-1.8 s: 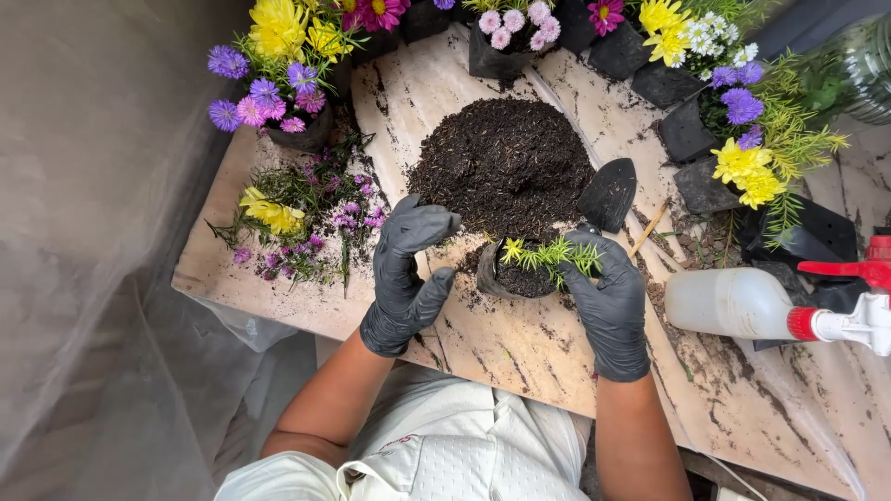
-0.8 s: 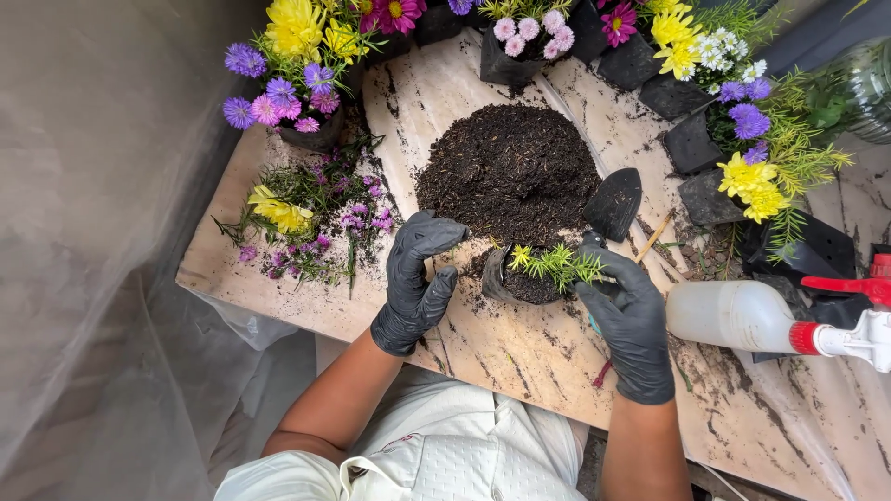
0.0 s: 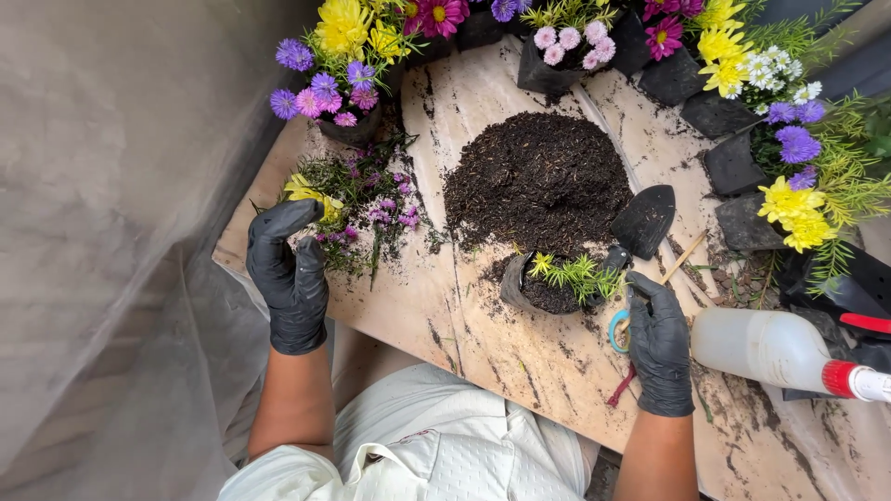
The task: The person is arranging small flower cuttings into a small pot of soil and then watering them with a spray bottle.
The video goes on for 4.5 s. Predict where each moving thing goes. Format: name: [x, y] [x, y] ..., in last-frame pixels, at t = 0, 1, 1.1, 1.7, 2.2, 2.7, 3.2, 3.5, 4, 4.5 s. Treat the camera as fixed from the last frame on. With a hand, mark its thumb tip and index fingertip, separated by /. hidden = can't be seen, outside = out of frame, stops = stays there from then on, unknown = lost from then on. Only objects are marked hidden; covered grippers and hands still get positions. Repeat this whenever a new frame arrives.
green leafy sprig: hidden hidden hidden hidden hidden [310, 154] [437, 157] [523, 201] [533, 204] [534, 215]
left hand: [318, 233]/[308, 208] [346, 187]/[347, 151] [360, 188]/[356, 151] [293, 168]/[296, 135] [315, 144]/[299, 112] [311, 152]/[298, 126] [427, 117]/[409, 71] [526, 177]/[513, 140] [527, 175]/[519, 142] [536, 193]/[525, 162]
right hand: [637, 295]/[634, 275] [627, 293]/[628, 277] [627, 294]/[628, 277] [628, 294]/[627, 279] [624, 295]/[623, 281] [629, 290]/[623, 278] [630, 292]/[624, 280] [637, 293]/[627, 283] [649, 316]/[652, 307] [617, 323]/[639, 322]

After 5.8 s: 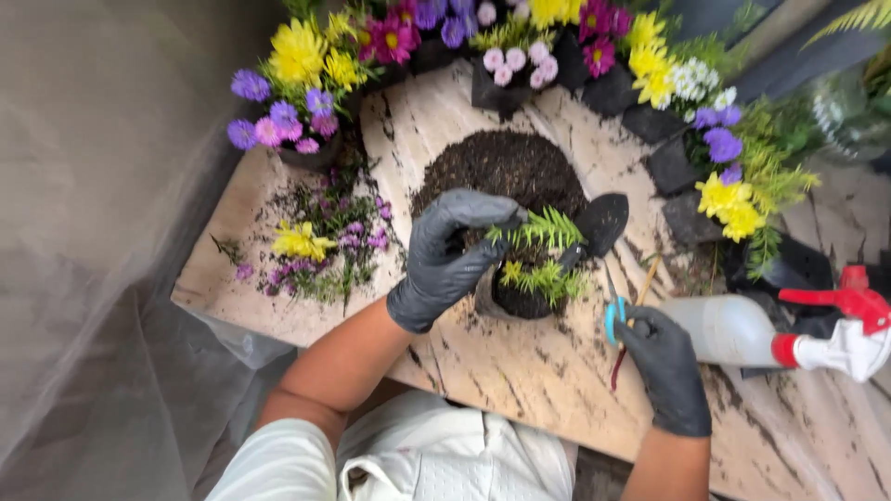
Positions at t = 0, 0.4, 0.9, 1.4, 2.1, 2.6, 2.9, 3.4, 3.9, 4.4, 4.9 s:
green leafy sprig: [540, 230] [545, 229] [562, 239] [583, 260] [580, 274] [583, 277] [583, 278] [600, 282] [611, 289] [609, 294] [583, 280]
blue-handled scissors: [615, 313] [635, 301] [642, 331] [621, 353] [597, 345] [599, 345] [600, 346] [610, 348] [604, 347] [596, 346] [629, 320]
left hand: [507, 242]/[501, 215] [515, 234]/[514, 213] [528, 244]/[525, 225] [540, 278]/[553, 276] [543, 322]/[568, 320] [543, 326]/[571, 324] [548, 328]/[571, 327] [543, 308]/[572, 308] [544, 305]/[570, 300] [542, 300]/[573, 299] [542, 274]/[562, 259]
right hand: [615, 322]/[617, 322] [634, 316]/[636, 300] [624, 351]/[621, 317] [634, 386]/[580, 364] [593, 364]/[581, 339] [594, 373]/[585, 349] [596, 374]/[587, 348] [597, 375]/[596, 343] [593, 371]/[606, 337] [581, 365]/[598, 340] [611, 339]/[625, 321]

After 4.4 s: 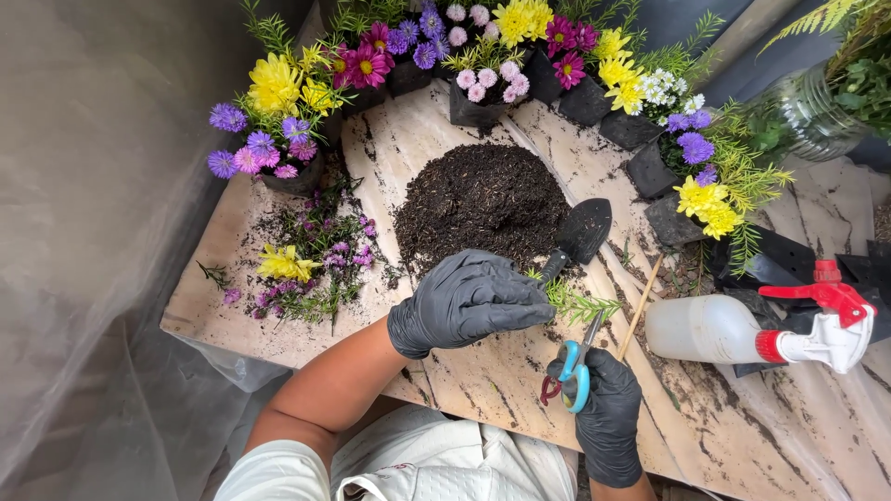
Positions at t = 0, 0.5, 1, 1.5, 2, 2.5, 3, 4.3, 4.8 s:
green leafy sprig: [579, 305] [553, 292] [528, 280] [591, 334] [567, 289] [623, 327] [575, 358] [586, 359] [578, 365]
blue-handled scissors: [579, 356] [607, 329] [563, 324] stops
left hand: [515, 315]/[545, 312] [515, 288]/[529, 273] [519, 277]/[527, 248] [529, 320]/[551, 288] [489, 260]/[496, 226] [484, 323]/[490, 307] [526, 363]/[532, 325] [526, 365]/[530, 341] [533, 358]/[534, 352]
right hand: [571, 376]/[587, 349] [598, 348]/[610, 329] [607, 331]/[607, 314] [578, 332]/[588, 321] [572, 289]/[560, 269] [610, 328]/[608, 318] [563, 357]/[572, 337] [577, 356]/[577, 344] [564, 360]/[567, 356]

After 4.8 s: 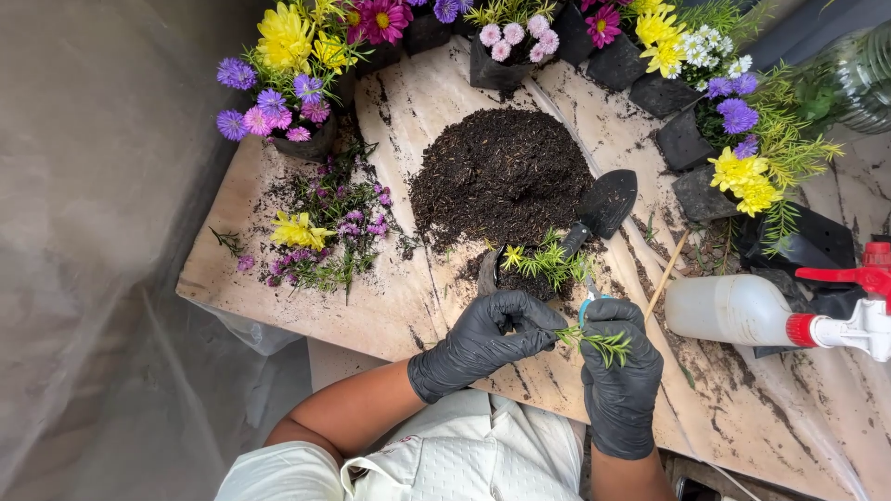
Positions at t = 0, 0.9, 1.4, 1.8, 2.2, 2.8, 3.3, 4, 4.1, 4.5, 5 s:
green leafy sprig: [599, 342] [603, 335] [606, 334] [613, 339] [605, 338] [629, 336] [571, 295] [596, 295] [581, 316] [570, 276] [563, 270]
left hand: [552, 334]/[553, 328] [552, 334]/[555, 327] [541, 337]/[557, 327] [535, 328]/[546, 318] [554, 343]/[560, 333] [536, 338]/[543, 338] [531, 274]/[533, 240] [541, 284]/[559, 261] [533, 289]/[558, 268] [534, 313]/[563, 256] [531, 305]/[557, 246]
right hand: [583, 337]/[587, 333] [595, 332]/[593, 319] [599, 334]/[600, 324] [607, 334]/[606, 314] [600, 335]/[599, 325] [620, 334]/[625, 316] [562, 288]/[571, 279] [572, 288]/[580, 279] [565, 312]/[577, 301] [558, 272]/[578, 250] [546, 266]/[574, 238]

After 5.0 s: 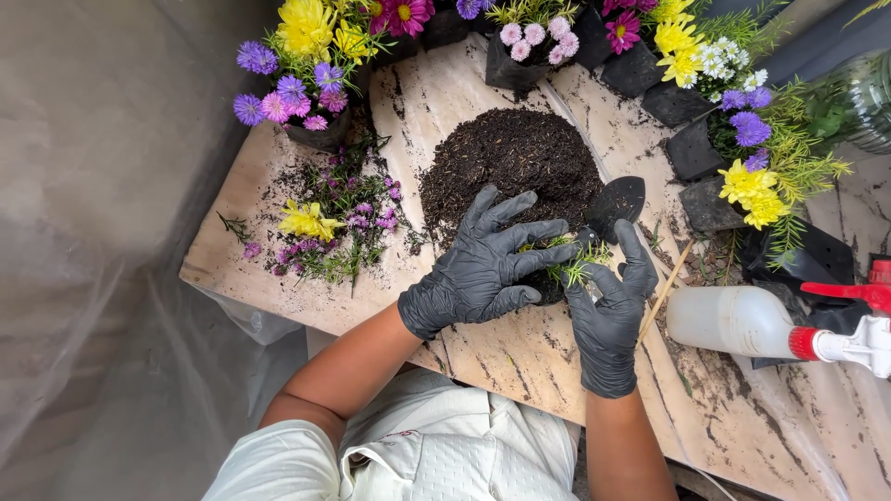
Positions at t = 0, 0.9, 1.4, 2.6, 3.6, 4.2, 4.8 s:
green leafy sprig: [575, 271] [566, 273] [564, 272] [580, 264] [634, 233] [566, 272] [555, 277]
left hand: [545, 305]/[573, 247] [544, 303]/[572, 250] [546, 303]/[571, 249] [467, 270]/[511, 221] [512, 271]/[531, 242] [532, 290]/[541, 274] [525, 277]/[538, 268]
right hand: [558, 267]/[588, 241] [561, 273]/[578, 257] [561, 274]/[572, 260] [603, 258]/[591, 238] [635, 232]/[654, 225] [570, 279]/[583, 278] [572, 286]/[572, 271]

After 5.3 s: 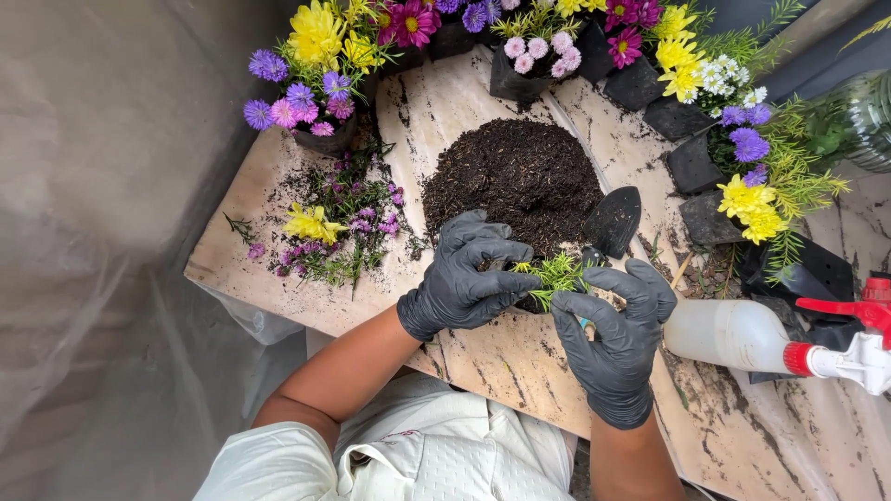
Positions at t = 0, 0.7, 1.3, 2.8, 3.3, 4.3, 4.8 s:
left hand: [528, 289]/[538, 276] [527, 292]/[537, 281] [524, 286]/[533, 260] [531, 260]/[536, 256] [527, 256]/[532, 249] [528, 251]/[527, 246] [524, 261]/[534, 244]
right hand: [558, 298]/[566, 292] [564, 304]/[574, 296] [547, 301]/[563, 284] [539, 276]/[544, 275] [538, 263]/[547, 250] [530, 270]/[535, 255] [549, 302]/[560, 277]

